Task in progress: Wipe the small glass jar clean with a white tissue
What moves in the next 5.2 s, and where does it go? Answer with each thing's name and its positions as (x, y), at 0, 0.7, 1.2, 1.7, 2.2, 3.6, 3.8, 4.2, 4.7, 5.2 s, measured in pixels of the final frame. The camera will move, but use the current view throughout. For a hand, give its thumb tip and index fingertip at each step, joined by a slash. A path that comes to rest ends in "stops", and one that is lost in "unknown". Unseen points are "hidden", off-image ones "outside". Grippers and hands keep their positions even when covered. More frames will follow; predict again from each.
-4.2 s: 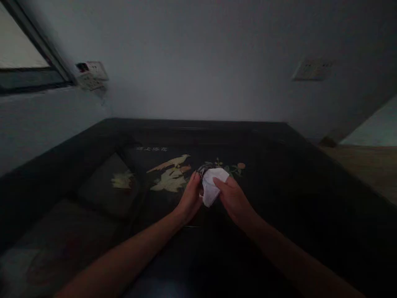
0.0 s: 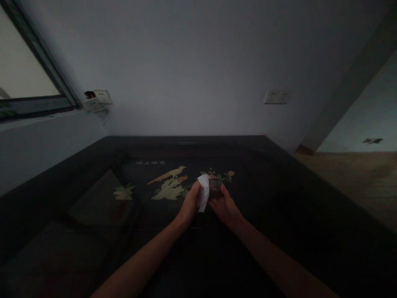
small glass jar: (214, 190) (206, 194) (204, 197) (204, 198) (204, 197) (202, 197) (206, 197) (205, 199) (202, 197) (207, 198)
white tissue: (204, 190) (193, 189) (195, 185) (195, 184) (197, 182) hidden (203, 183) (202, 185) (201, 181) (206, 189)
left hand: (200, 184)/(208, 184) (195, 190)/(199, 182) (194, 188)/(199, 182) stops
right hand: (219, 184)/(211, 184) (212, 195)/(206, 191) (207, 200)/(205, 188) (202, 208)/(203, 189) (203, 207)/(204, 190) (204, 205)/(204, 191) stops

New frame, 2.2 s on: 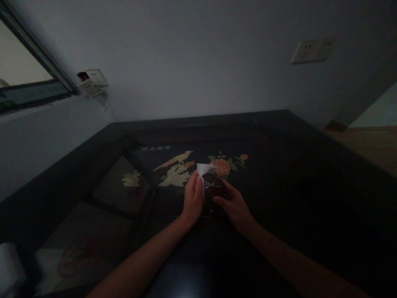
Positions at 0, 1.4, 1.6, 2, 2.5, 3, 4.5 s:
white tissue: (203, 171) hidden (211, 172) (209, 173) (209, 168) (214, 179) (207, 169)

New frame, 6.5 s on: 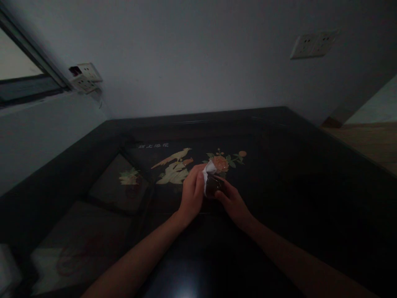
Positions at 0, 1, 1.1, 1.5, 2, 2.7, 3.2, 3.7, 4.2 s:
white tissue: (208, 170) (211, 174) (206, 168) (206, 165) (213, 177) (212, 172) (206, 165) (218, 177) (205, 165)
left hand: (202, 173)/(212, 169) (206, 175)/(215, 170) (200, 169)/(209, 170) (197, 168)/(205, 172) (207, 181)/(218, 174) (207, 176)/(216, 174) (200, 167)/(207, 170) (212, 182)/(222, 174) (200, 166)/(206, 171)

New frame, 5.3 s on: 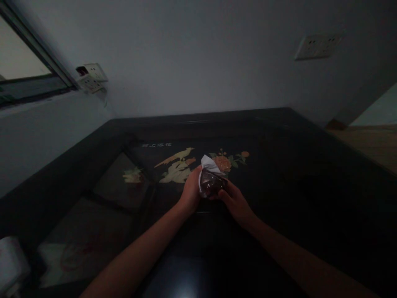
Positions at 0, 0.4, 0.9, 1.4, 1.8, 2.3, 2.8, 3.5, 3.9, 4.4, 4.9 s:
small glass jar: (213, 183) (214, 184) (219, 185) (214, 183) (223, 186) (213, 183) (222, 184) (214, 183) (223, 184) (210, 184) (208, 185)
white tissue: (208, 164) (208, 165) (216, 176) (208, 166) (222, 178) (207, 167) (218, 176) (208, 165) (219, 178) (207, 166) (207, 169)
left hand: (204, 165)/(209, 170) (202, 166)/(209, 170) (211, 176)/(221, 172) (203, 166)/(211, 171) (216, 181)/(226, 173) (201, 166)/(210, 170) (213, 179)/(223, 173) (201, 166)/(210, 171) (215, 182)/(224, 174) (202, 165)/(211, 170) (202, 169)/(211, 170)
right hand: (217, 190)/(211, 178) (218, 191)/(211, 178) (215, 190)/(211, 179) (218, 190)/(210, 178) (215, 190)/(211, 183) (219, 188)/(210, 181) (216, 190)/(211, 181) (218, 187)/(211, 181) (216, 188)/(212, 185) (217, 189)/(211, 177) (212, 191)/(216, 171)

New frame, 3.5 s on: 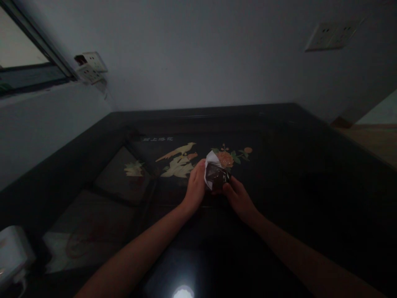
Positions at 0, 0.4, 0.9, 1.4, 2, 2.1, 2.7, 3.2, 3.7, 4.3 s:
small glass jar: (217, 178) (226, 179) (213, 179) (211, 180) (212, 175) (215, 176) (220, 178) (220, 179) (219, 182) (214, 179)
white tissue: (211, 160) (222, 174) (210, 161) (210, 165) (203, 162) (204, 162) (207, 163) (208, 163) (212, 170) (209, 160)
left hand: (204, 161)/(213, 166) (219, 178)/(228, 169) (205, 160)/(214, 165) (204, 164)/(214, 165) (201, 162)/(206, 161) (203, 163)/(207, 160) (206, 164)/(211, 157) (205, 163)/(216, 158) (206, 168)/(217, 162) (209, 166)/(212, 166)
right hand: (221, 182)/(214, 176) (219, 184)/(215, 180) (220, 184)/(214, 172) (215, 186)/(219, 167) (218, 181)/(219, 170) (216, 183)/(218, 170) (219, 181)/(221, 171) (218, 186)/(217, 172) (216, 191)/(214, 173) (215, 192)/(214, 172)

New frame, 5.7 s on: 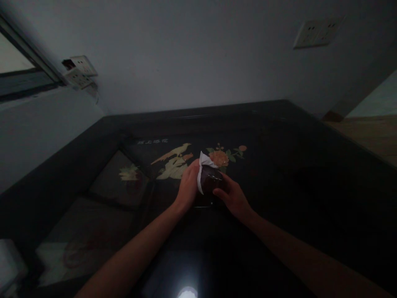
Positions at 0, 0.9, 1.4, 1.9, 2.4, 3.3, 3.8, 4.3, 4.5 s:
small glass jar: (212, 180) (210, 178) (221, 180) (210, 178) (217, 180) (211, 179) (217, 180) (210, 178) (213, 179)
white tissue: (203, 163) (202, 161) (215, 175) (203, 161) (209, 169) (205, 161) (210, 169) (203, 160) (205, 161)
left hand: (200, 161)/(211, 161) (203, 162)/(209, 166) (213, 175)/(220, 167) (204, 161)/(213, 165) (205, 168)/(214, 166) (201, 160)/(211, 166) (205, 167)/(215, 165) (201, 160)/(208, 166) (199, 162)/(209, 167)

